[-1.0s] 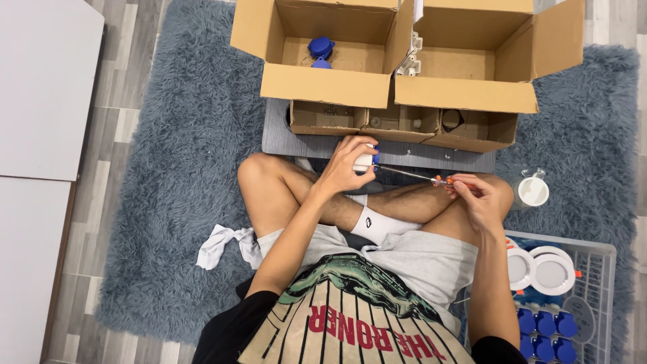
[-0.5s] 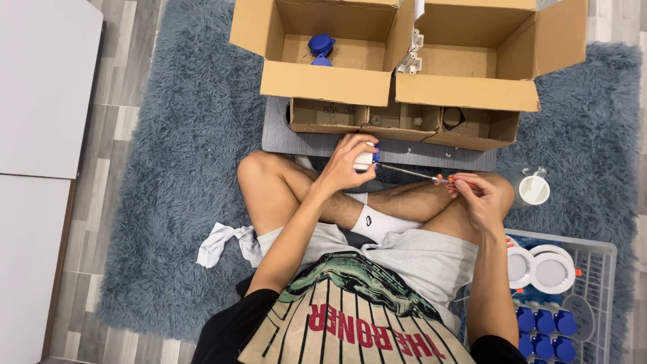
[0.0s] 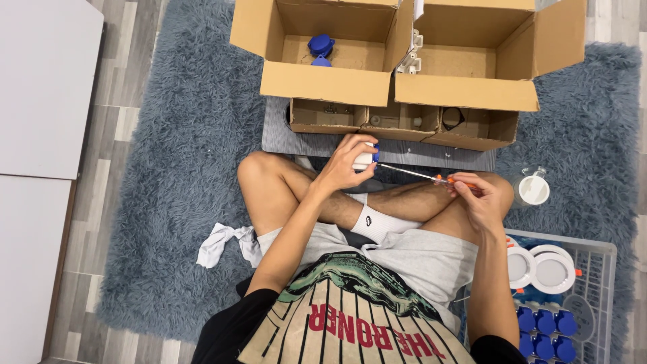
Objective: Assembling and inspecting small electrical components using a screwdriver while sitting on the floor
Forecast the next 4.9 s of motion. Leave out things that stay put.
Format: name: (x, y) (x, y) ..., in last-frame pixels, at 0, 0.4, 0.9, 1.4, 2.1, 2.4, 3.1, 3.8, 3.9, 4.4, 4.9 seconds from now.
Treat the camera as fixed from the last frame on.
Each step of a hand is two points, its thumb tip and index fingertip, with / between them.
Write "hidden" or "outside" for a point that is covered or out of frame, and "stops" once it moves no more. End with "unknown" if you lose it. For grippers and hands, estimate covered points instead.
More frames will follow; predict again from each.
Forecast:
right hand: (456, 183)/(455, 177) (453, 185)/(453, 178) (452, 183)/(451, 176) (454, 180)/(451, 174) (459, 172)/(446, 174) (452, 180)/(449, 173) (448, 175)/(447, 188) (452, 183)/(452, 177) (465, 168)/(457, 168) (459, 167)/(451, 172) (452, 183)/(454, 175)

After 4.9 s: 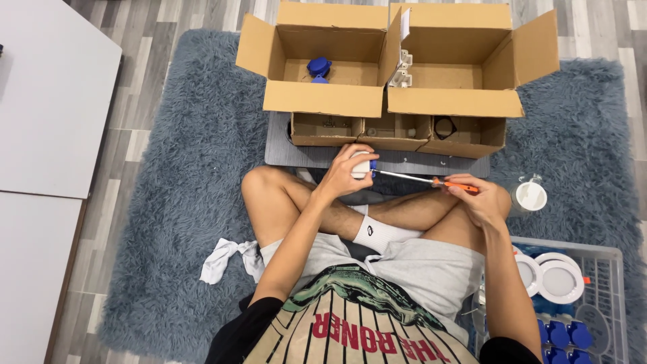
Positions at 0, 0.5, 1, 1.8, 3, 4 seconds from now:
left hand: (372, 174)/(378, 158) (373, 175)/(379, 159) (374, 174)/(379, 159) (364, 156)/(369, 155) (374, 173)/(376, 152) (373, 169)/(374, 164)
right hand: (448, 189)/(449, 181) (452, 184)/(449, 177) (457, 177)/(449, 178) (459, 185)/(453, 178) (473, 180)/(468, 176) (463, 181)/(452, 178)

